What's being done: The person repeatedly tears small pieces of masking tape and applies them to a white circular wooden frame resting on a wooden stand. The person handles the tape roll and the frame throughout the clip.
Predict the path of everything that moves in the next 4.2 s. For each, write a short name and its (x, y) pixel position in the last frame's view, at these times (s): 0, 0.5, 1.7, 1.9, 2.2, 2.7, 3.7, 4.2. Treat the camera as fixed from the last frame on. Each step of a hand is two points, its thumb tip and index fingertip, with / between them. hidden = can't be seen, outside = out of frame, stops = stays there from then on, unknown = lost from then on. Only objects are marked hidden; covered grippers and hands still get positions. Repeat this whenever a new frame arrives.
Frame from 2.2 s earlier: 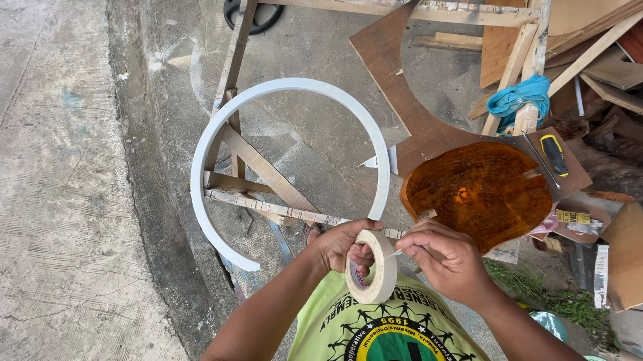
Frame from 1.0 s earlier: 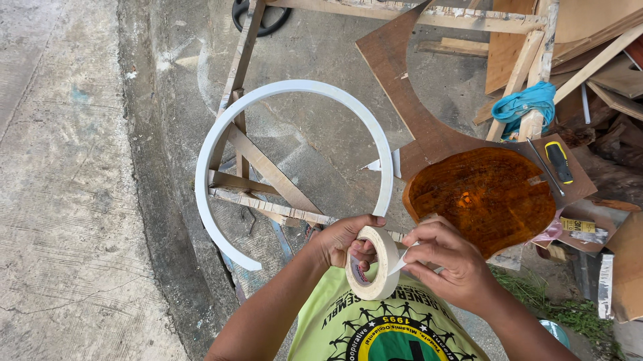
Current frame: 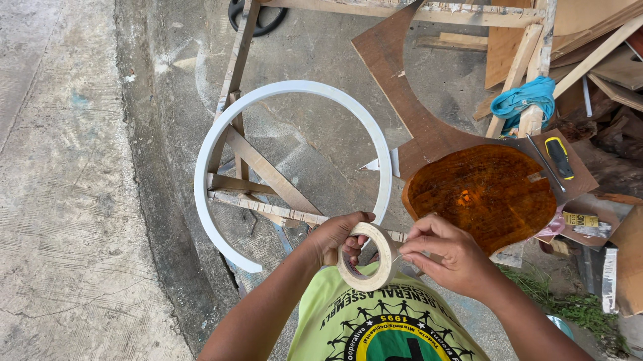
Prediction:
masking tape roll: (366, 257) (371, 259) (414, 213) (454, 192) (475, 195) stops
small piece of masking tape: hidden hidden (477, 205) (510, 191) (493, 183) (353, 130) (304, 85) (304, 88)
left hand: (373, 216)/(362, 240) (379, 216)/(367, 241) (421, 182)/(418, 200) (459, 221)/(459, 206) (466, 205)/(469, 198) (350, 131)/(349, 128) (297, 84)/(299, 84) (298, 91)/(299, 92)
right hand: (406, 259)/(399, 250) (407, 259)/(403, 259) (479, 206)/(469, 196) (507, 195)/(504, 181) (489, 187)/(488, 172) (359, 133)/(357, 120) (309, 83)/(307, 80) (310, 89)/(308, 87)

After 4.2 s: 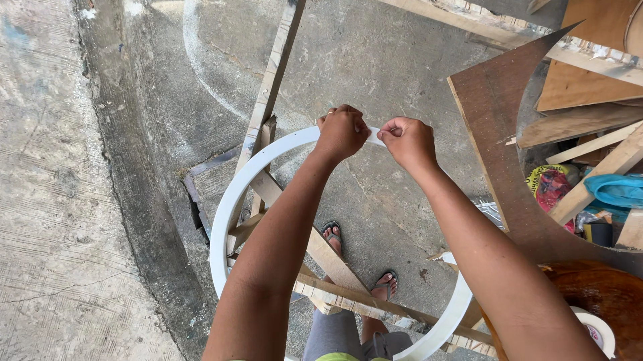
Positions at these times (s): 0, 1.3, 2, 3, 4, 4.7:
left hand: (364, 134)/(364, 134) (360, 133)/(362, 134) (360, 133)/(363, 135) (362, 132)/(362, 134) (362, 129)/(361, 120) (365, 133)/(362, 126)

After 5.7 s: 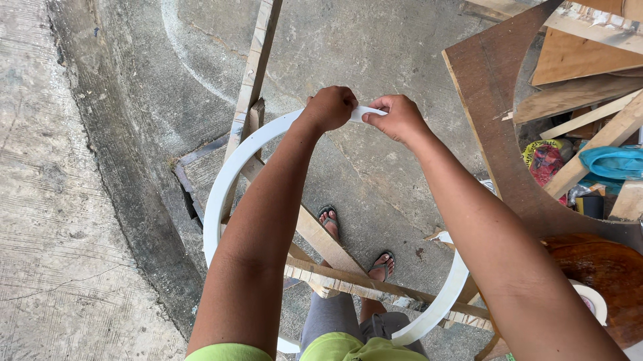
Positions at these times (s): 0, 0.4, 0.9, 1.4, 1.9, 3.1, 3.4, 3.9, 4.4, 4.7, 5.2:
masking tape roll: (586, 304) (586, 304) (586, 304) (586, 304) (586, 304) outside outside outside outside outside outside
small piece of masking tape: (360, 113) (364, 113) (385, 119) hidden hidden hidden hidden hidden hidden hidden hidden
left hand: (353, 103)/(355, 104) (354, 107)/(355, 105) (374, 109)/(359, 107) (428, 162)/(429, 157) outside/(585, 356) outside outside outside outside outside outside
right hand: (368, 118)/(368, 109) (375, 115)/(370, 107) (398, 111)/(392, 101) (550, 280)/(544, 266) outside outside outside outside outside outside outside

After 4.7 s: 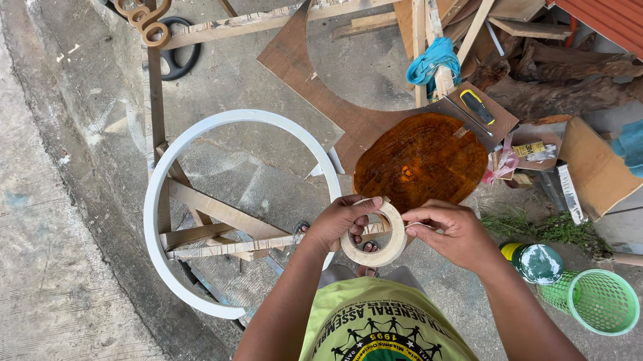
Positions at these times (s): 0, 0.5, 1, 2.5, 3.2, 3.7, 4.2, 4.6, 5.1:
masking tape roll: (372, 233) (373, 226) (372, 225) (374, 222) (400, 194) (398, 189) (398, 189) (398, 189) hidden
small piece of masking tape: hidden hidden hidden (422, 225) (442, 193) (341, 170) (222, 143) (200, 118) (209, 125)
left hand: (385, 200)/(377, 210) (382, 192)/(373, 206) (383, 192)/(374, 203) (388, 193)/(381, 199) (404, 175)/(396, 173) (335, 170)/(332, 168) (214, 147)/(215, 151) (195, 119)/(197, 123) (202, 127)/(200, 128)
right hand: (408, 228)/(402, 217) (413, 220)/(409, 205) (412, 220)/(405, 216) (417, 226)/(412, 221) (440, 195)/(437, 181) (344, 173)/(343, 162) (227, 144)/(226, 137) (203, 117)/(205, 116) (217, 123)/(216, 119)

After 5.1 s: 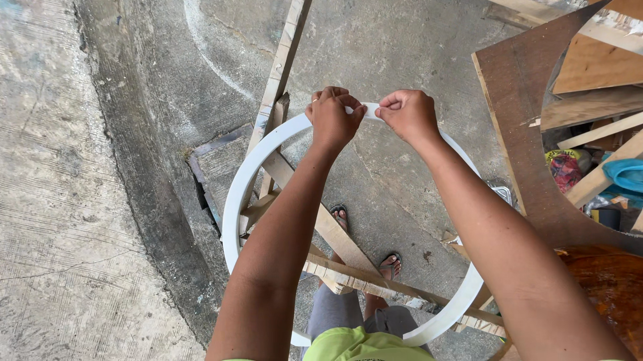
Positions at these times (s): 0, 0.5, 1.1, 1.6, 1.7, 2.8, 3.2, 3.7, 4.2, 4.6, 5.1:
left hand: (362, 109)/(359, 110) (361, 111)/(358, 113) (360, 112)/(356, 114) (360, 113)/(356, 115) (360, 113)/(356, 115) (358, 110)/(352, 106) (363, 112)/(352, 106) (362, 108)/(353, 106) (356, 107)/(353, 105) (347, 104)/(353, 99) (517, 312)/(531, 311)
right hand: (382, 112)/(381, 105) (381, 112)/(377, 107) (382, 110)/(377, 106) (381, 111)/(377, 108) (381, 111)/(377, 109) (375, 118)/(376, 102) (377, 116)/(378, 100) (375, 106)/(374, 102) (379, 110)/(375, 102) (398, 113)/(397, 98) (600, 330)/(596, 319)

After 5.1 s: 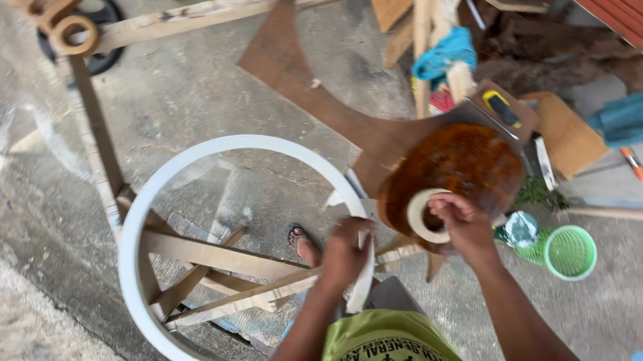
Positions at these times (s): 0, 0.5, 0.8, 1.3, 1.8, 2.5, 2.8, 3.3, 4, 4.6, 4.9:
masking tape roll: (434, 216) (447, 213) (498, 239) (503, 255) (498, 281) (487, 272) (505, 280) (505, 269) (499, 260) (461, 228) (456, 217)
small piece of masking tape: hidden hidden hidden hidden hidden hidden hidden hidden (534, 262) (547, 216) (521, 218)
left hand: (370, 233)/(375, 226) (451, 242)/(452, 230) (495, 276)/(497, 257) (506, 295)/(503, 276) (521, 312)/(499, 294) (519, 300)/(498, 289) (542, 316)/(519, 299) (538, 309)/(523, 292) (525, 299)/(517, 294) (489, 258)/(473, 250) (469, 249)/(464, 226)
right hand: (437, 203)/(430, 197) (502, 240)/(497, 229) (553, 245)/(557, 230) (543, 244)/(540, 242) (517, 238)/(514, 238) (508, 253)/(535, 236) (524, 261)/(573, 205) (538, 266)/(539, 252) (529, 260)/(530, 261) (543, 219)/(542, 208) (514, 222)/(512, 209)

